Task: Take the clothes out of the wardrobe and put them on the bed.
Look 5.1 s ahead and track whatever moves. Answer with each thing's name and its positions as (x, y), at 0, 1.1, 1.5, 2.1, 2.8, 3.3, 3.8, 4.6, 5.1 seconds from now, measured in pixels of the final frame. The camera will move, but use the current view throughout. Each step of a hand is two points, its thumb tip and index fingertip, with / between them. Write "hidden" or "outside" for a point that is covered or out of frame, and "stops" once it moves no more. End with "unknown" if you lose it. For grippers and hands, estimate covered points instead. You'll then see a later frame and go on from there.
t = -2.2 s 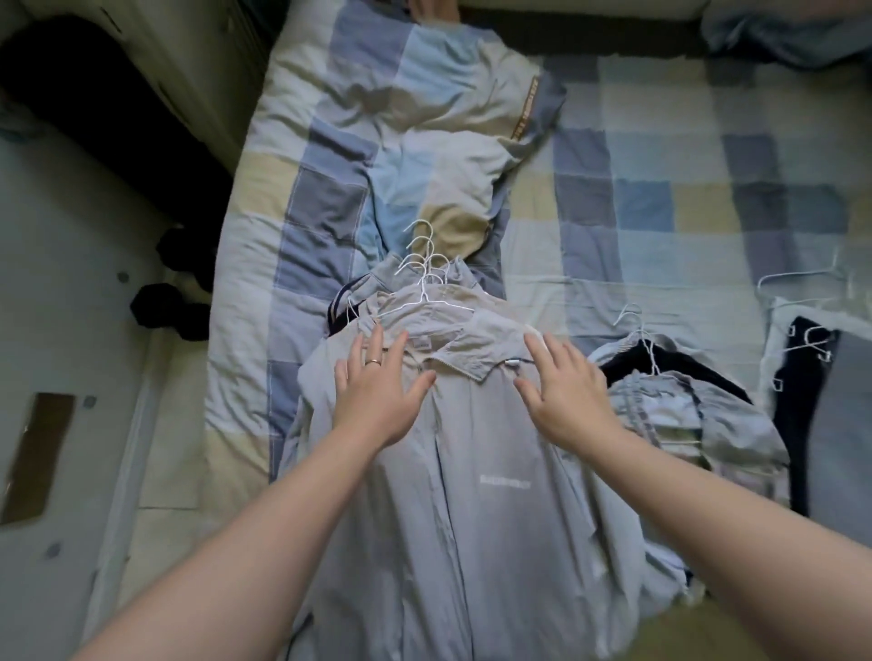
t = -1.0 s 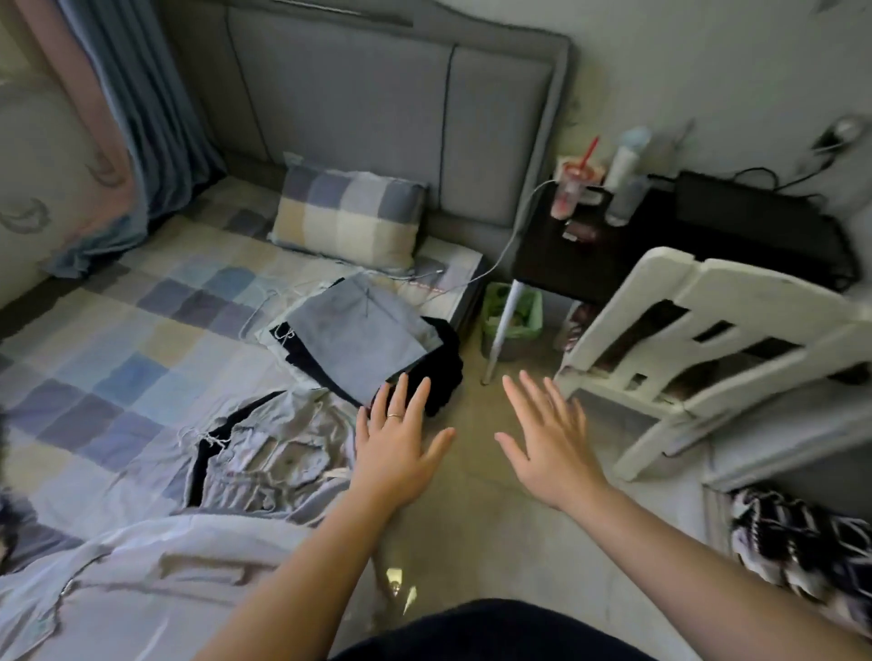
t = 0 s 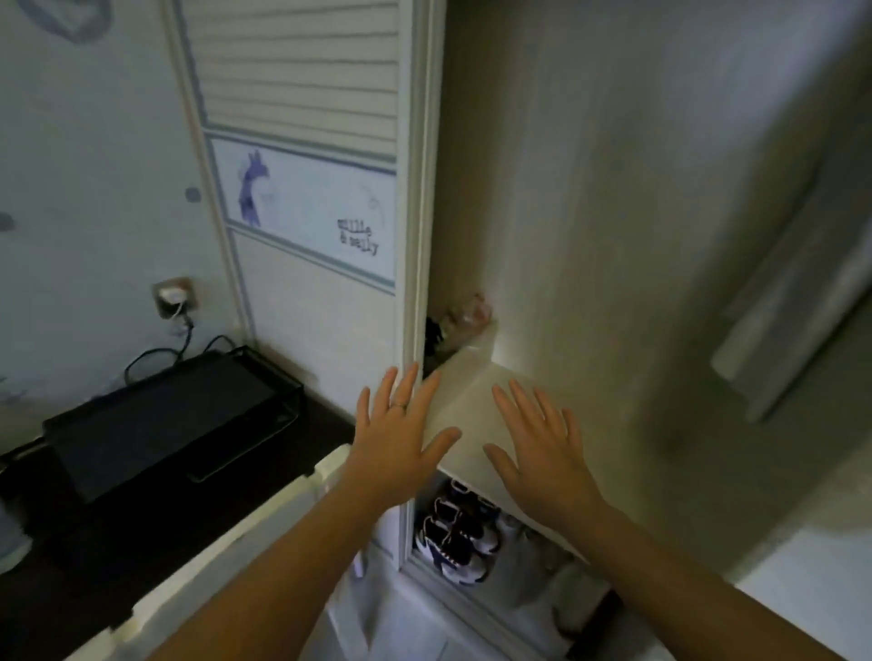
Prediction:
white sweatshirt on wire hanger: (807, 279) (807, 279) outside outside outside outside hidden hidden hidden
left hand: (458, 424)/(435, 367) (749, 24)/outside outside outside outside outside unknown
right hand: (493, 441)/(501, 385) outside outside outside outside outside unknown

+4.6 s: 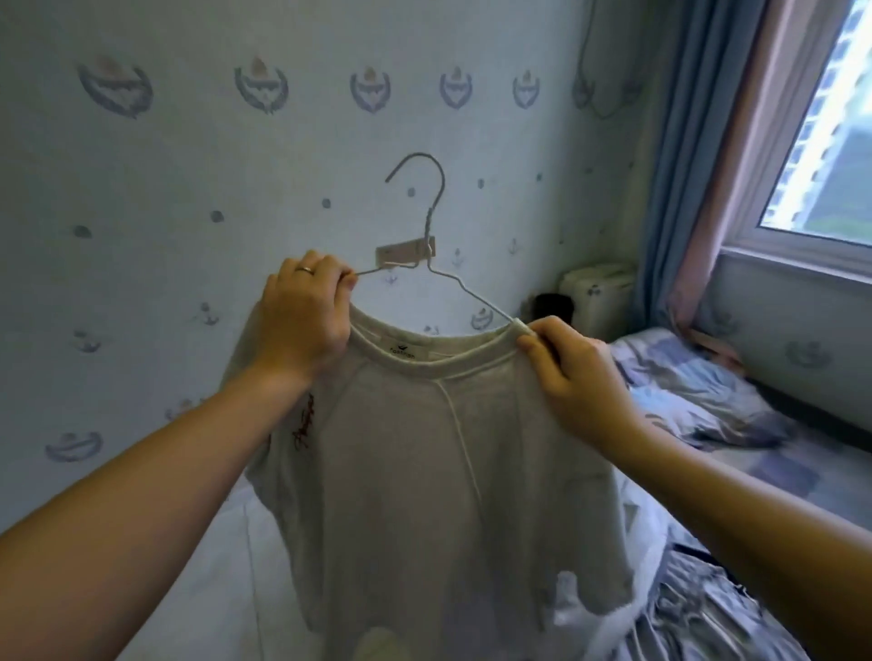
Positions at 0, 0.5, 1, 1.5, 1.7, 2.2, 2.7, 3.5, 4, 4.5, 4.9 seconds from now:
white sweatshirt on wire hanger: (436, 491) (499, 442) (540, 457) (571, 439) (572, 435) (568, 483) (565, 472) (582, 465) stops
left hand: (346, 278)/(341, 284) (478, 304)/(476, 313) (553, 348)/(548, 352) (592, 338)/(586, 342) (595, 342)/(590, 345) (595, 398)/(591, 401) (596, 404)/(598, 401) (631, 415)/(648, 411) (735, 542)/(765, 532) outside outside
right hand: (523, 336)/(520, 344) (570, 365)/(570, 375) (630, 405)/(631, 418) (667, 384)/(666, 394) (664, 381)/(664, 391) (650, 436)/(651, 443) (631, 428)/(647, 430) (649, 443)/(686, 442) (764, 606)/(835, 627) outside outside

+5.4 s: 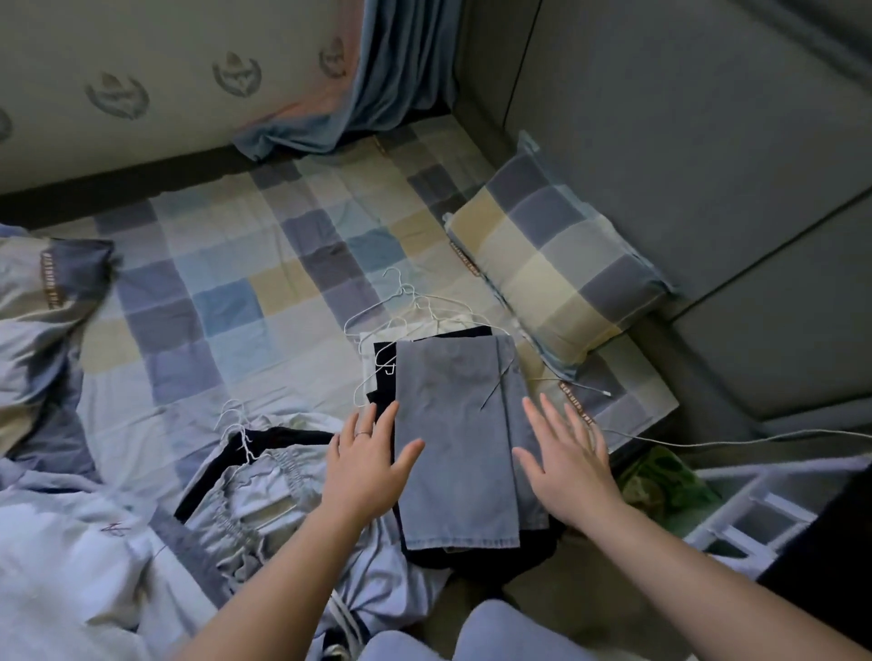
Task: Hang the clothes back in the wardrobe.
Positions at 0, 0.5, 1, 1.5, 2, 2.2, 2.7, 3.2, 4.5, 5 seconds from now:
grey jeans on wire hanger: (463, 443) (463, 443) (460, 422) (462, 412) (472, 431) (475, 449) (540, 550) outside hidden hidden
left hand: (418, 434)/(393, 395) (421, 375)/(400, 357) (403, 347)/(380, 348) (397, 321)/(374, 320) (399, 328)/(384, 325) (406, 344)/(388, 337) (499, 412)/(467, 390) outside/(680, 633) unknown
right hand: (517, 440)/(529, 391) (493, 365)/(500, 341) (488, 331)/(500, 324) (507, 307)/(515, 308) (567, 329)/(569, 326) (611, 368)/(614, 361) (825, 617)/(829, 588) outside unknown

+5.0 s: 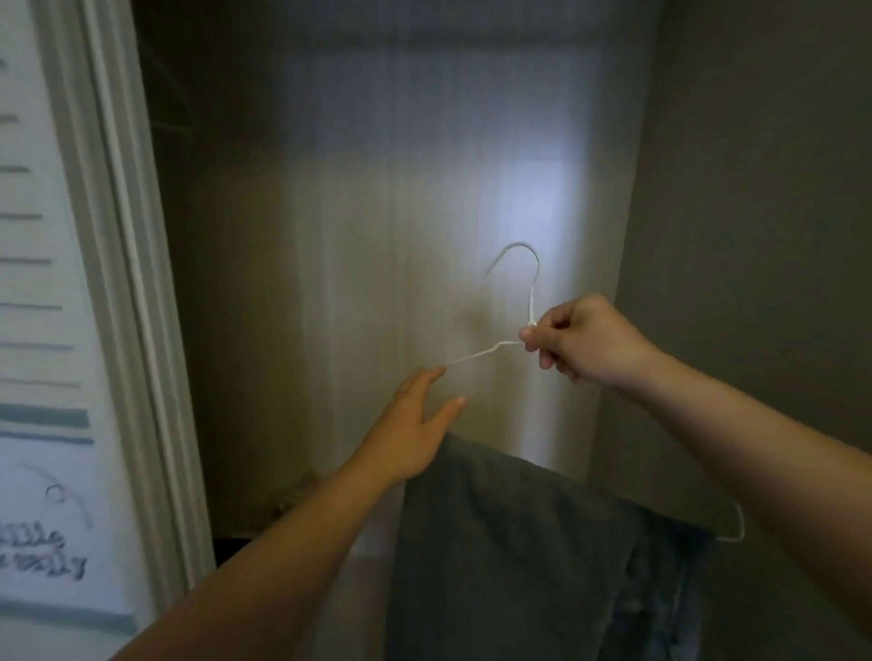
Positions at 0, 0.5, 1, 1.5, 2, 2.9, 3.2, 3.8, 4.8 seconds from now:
grey jeans on wire hanger: (538, 559) (494, 355) (415, 201) (408, 167) (391, 194) (288, 190) (249, 194) (311, 228) hidden
left hand: (458, 397)/(443, 365) (500, 211)/(522, 243) (379, 18)/(401, 48) (401, 4)/(404, 29) (365, 28)/(365, 52) (219, 78)/(217, 53) (200, 61)/(193, 41) (207, 60)/outside unknown
right hand: (521, 330)/(534, 355) (481, 138)/(484, 151) outside outside outside (250, 2)/(255, 14) outside (239, 38)/outside unknown

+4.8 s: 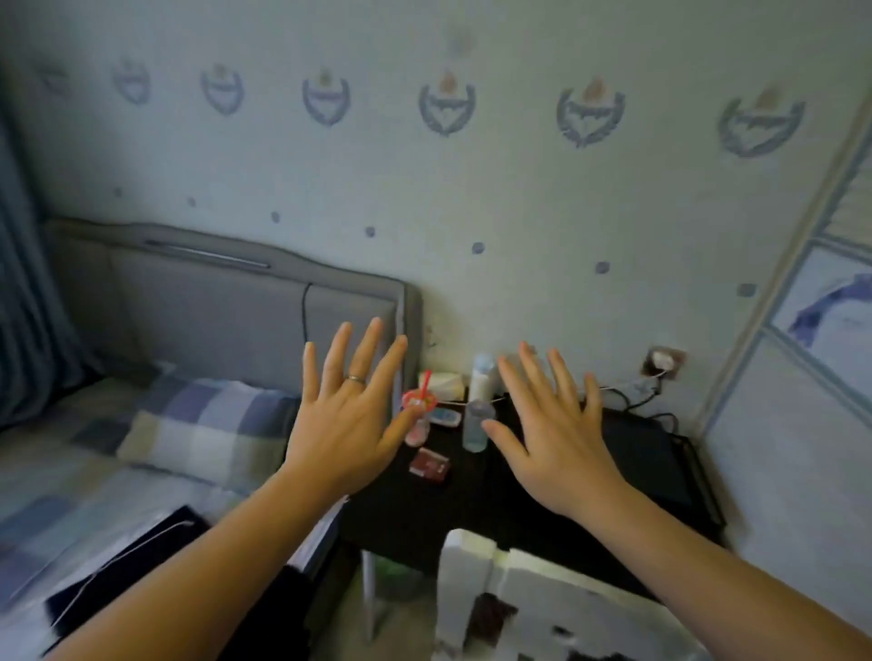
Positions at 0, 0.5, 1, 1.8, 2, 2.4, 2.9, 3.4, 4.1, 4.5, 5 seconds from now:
black trousers on wire hanger: (266, 613) (266, 613) (266, 613) (266, 613) (266, 613) outside (190, 658) (163, 640) outside outside outside
left hand: (420, 402)/(399, 339) (144, 543)/(114, 502) (70, 524)/(27, 521) (57, 632)/(23, 642) (53, 654)/outside (20, 655)/outside outside outside (53, 586)/(32, 610) (167, 631)/(149, 642) outside
right hand: (487, 416)/(500, 352) (205, 503)/(219, 448) (128, 477)/(139, 445) (146, 545)/(155, 525) (154, 552)/(163, 532) (157, 544)/(170, 532) (147, 506)/(165, 506) (169, 479)/(171, 477) (294, 577)/(308, 567) outside outside

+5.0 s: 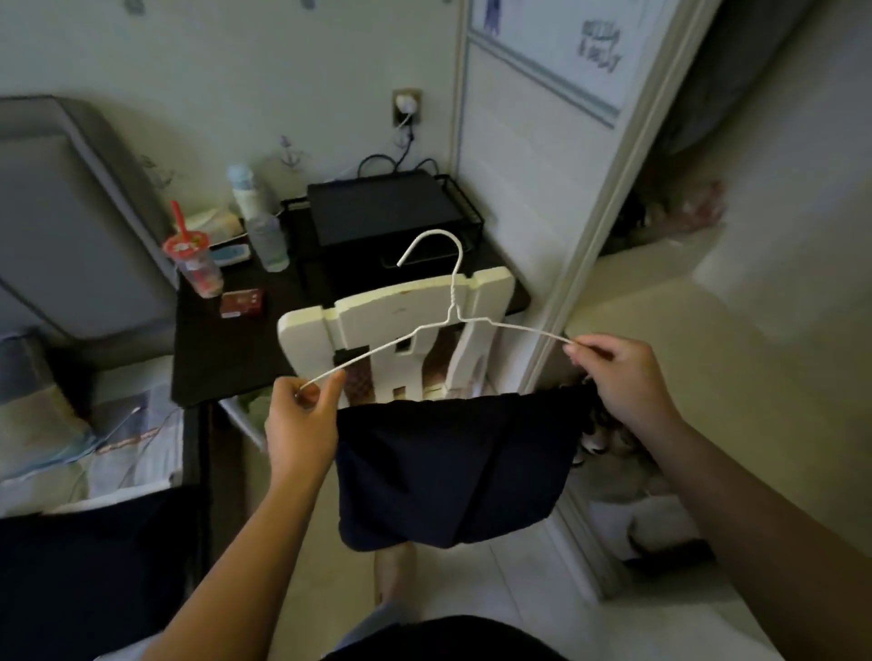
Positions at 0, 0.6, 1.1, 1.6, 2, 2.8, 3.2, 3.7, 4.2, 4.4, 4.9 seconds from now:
black trousers on wire hanger: (456, 463) (644, 354) outside outside outside outside outside outside outside outside outside
left hand: (336, 367)/(323, 383) (624, 186)/(587, 210) outside outside outside outside outside outside outside outside outside
right hand: (569, 348)/(565, 351) (778, 183)/(786, 195) outside outside outside unknown

